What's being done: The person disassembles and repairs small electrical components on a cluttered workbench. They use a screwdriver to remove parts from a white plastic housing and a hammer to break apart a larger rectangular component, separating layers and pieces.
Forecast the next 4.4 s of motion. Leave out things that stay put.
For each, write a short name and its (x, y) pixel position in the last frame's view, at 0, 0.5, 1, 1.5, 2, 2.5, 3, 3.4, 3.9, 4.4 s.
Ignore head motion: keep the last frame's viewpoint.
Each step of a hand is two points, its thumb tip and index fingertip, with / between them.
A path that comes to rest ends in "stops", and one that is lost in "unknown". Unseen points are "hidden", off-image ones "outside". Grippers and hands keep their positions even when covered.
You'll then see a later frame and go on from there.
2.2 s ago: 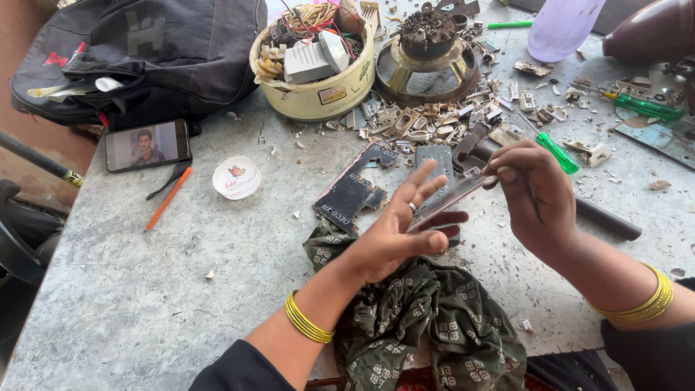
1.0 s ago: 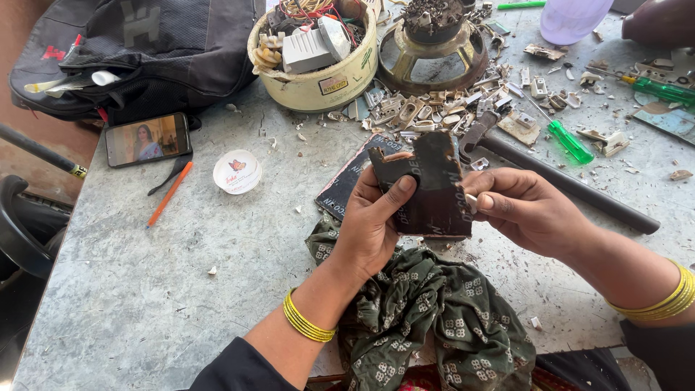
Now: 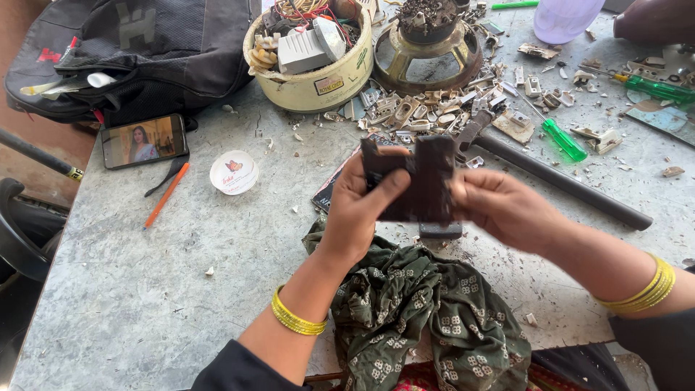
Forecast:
black DECO-IN plate with tan back: (413, 180) (392, 170) (400, 162) (396, 159) (404, 160) (402, 154) (348, 134) (364, 148) stops
claw hammer with black handle: (545, 174) (534, 164) (535, 156) (519, 187) (517, 210) (506, 209) (555, 164) (507, 178) stops
small white plastic socket piece: (470, 184) (473, 163) stops
left hand: (402, 180)/(404, 161) (403, 190)/(373, 145) (390, 172)/(380, 153) (388, 168)/(381, 149) (391, 160)/(391, 143) (389, 156)/(387, 137) (341, 141)/(342, 124) (379, 172)/(377, 164) (376, 179)/(369, 155) (384, 173)/(349, 142)
right hand: (459, 193)/(444, 200) (503, 168)/(507, 138) (515, 150)/(508, 127) (483, 192)/(485, 159) (476, 202)/(466, 179) (468, 199)/(458, 176) (514, 138)/(500, 113) (444, 169)/(437, 156) (415, 110)/(403, 105) (433, 40)/(424, 31)

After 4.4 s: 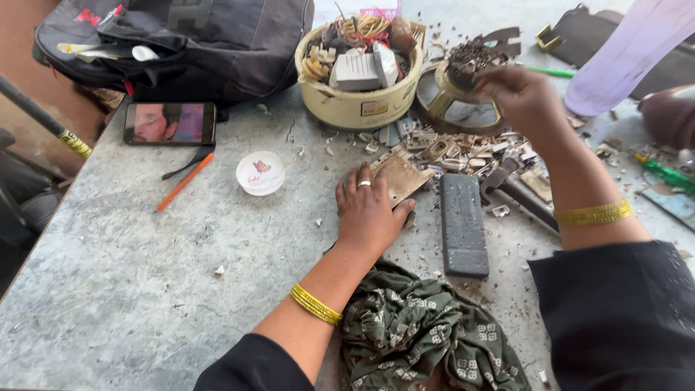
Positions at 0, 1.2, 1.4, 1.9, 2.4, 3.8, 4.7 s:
black DECO-IN plate with tan back: (396, 176) outside (408, 343) (413, 215) (416, 223) hidden hidden
claw hammer with black handle: (543, 212) (543, 212) (543, 212) (543, 212) (543, 212) (571, 222) (603, 218)
left hand: (411, 203)/(382, 166) (404, 220)/(366, 185) (397, 220)/(369, 179) (407, 195)/(412, 181) (406, 187)/(414, 160) (471, 264)/(468, 232) (421, 218)/(422, 202)
right hand: (483, 91)/(475, 81) outside/(458, 378) (430, 325)/(427, 314) (448, 213)/(446, 199) (453, 233)/(439, 197) (525, 206)/(530, 192) (498, 219)/(491, 209)

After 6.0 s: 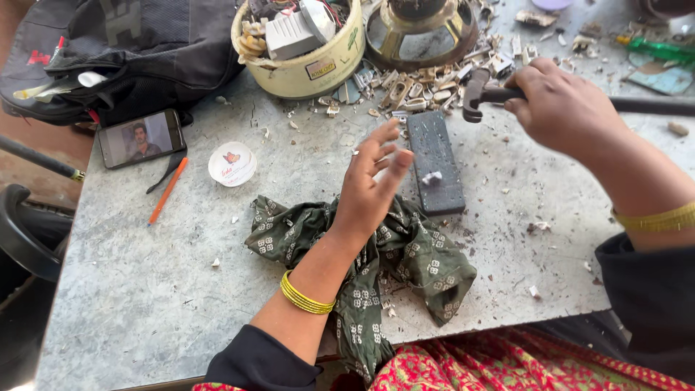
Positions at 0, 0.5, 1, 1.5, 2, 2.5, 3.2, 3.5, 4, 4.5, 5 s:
claw hammer with black handle: (576, 102) (523, 178) (516, 195) (571, 132) (584, 129) (582, 133) (499, 123) stops
small white plastic socket piece: (432, 178) (432, 178) (432, 178) (432, 178) (432, 178) (432, 178) (432, 178) (432, 178) (432, 178) (432, 178) (466, 165)
left hand: (409, 160)/(397, 123) (402, 180)/(397, 119) (387, 166)/(406, 124) (414, 169)/(425, 141) outside/(507, 359) outside/(549, 368) (476, 242)/(470, 221) (444, 218)/(440, 211) (439, 223)/(433, 216) (429, 223)/(423, 219) (423, 203)/(417, 190)
right hand: (506, 105)/(517, 91) (469, 176)/(459, 153) (457, 198)/(443, 175) (502, 137)/(499, 105) (517, 153)/(511, 139) (522, 134)/(521, 110) (451, 225)/(435, 212) (503, 184)/(485, 167) (484, 170)/(482, 162) (465, 39)/(466, 25) (460, 180)/(459, 164)

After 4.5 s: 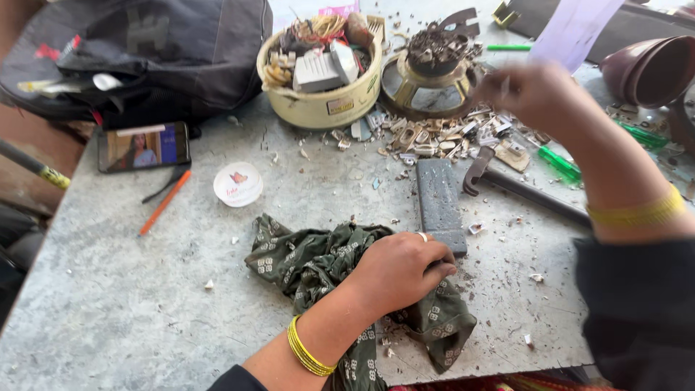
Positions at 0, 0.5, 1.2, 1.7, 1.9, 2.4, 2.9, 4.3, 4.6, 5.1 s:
claw hammer with black handle: (543, 201) (543, 201) (560, 198) (572, 217) (580, 217) (581, 226) (595, 217) (576, 225) (580, 231) (574, 234)
small white plastic socket piece: (476, 229) (483, 216) (444, 214) (449, 218) (447, 226) (446, 223) (449, 221) (450, 211) stops
left hand: (453, 270)/(445, 265) (449, 249)/(441, 235) (440, 225)/(437, 219) (447, 234)/(447, 207) (449, 231)/(443, 218) (448, 238)/(438, 212) (442, 225)/(442, 206) (446, 238)/(437, 189) (448, 239)/(440, 187) (448, 239)/(431, 175)
right hand: (486, 103)/(486, 92) (477, 229)/(474, 214) (506, 190)/(514, 174) (496, 204)/(494, 177) (507, 202)/(506, 170) (509, 213)/(493, 186) (526, 201)/(513, 167) (507, 215)/(494, 200) (498, 228)/(484, 202) (494, 228)/(485, 214)

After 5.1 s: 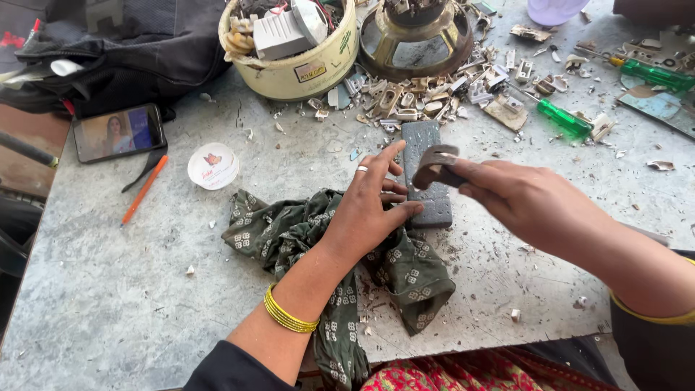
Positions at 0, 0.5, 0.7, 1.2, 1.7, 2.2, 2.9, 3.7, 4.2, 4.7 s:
claw hammer with black handle: (538, 201) (541, 195) (528, 206) (568, 166) (572, 170) (542, 187) (543, 199) (563, 157) (543, 172) (506, 264)
dark green patterned cloth: (317, 234) (317, 234) (317, 234) (317, 234) (317, 234) (317, 234) (317, 234) (317, 234) (335, 204) (318, 221)
left hand: (422, 209)/(402, 142) (424, 209)/(396, 137) (424, 210)/(395, 137) (422, 208)/(404, 149) (422, 208)/(403, 146) (422, 210)/(399, 145) (426, 214)/(403, 149) (383, 206)/(373, 160) (317, 172)/(301, 151) (146, 162)/(45, 149)
right hand: (472, 195)/(464, 180) (467, 180)/(450, 155) (468, 181)/(453, 150) (515, 147)/(504, 113) (505, 158)/(484, 131) (474, 175)/(457, 151) (476, 190)/(463, 167) (512, 144)/(518, 116) (496, 158)/(506, 108) unknown

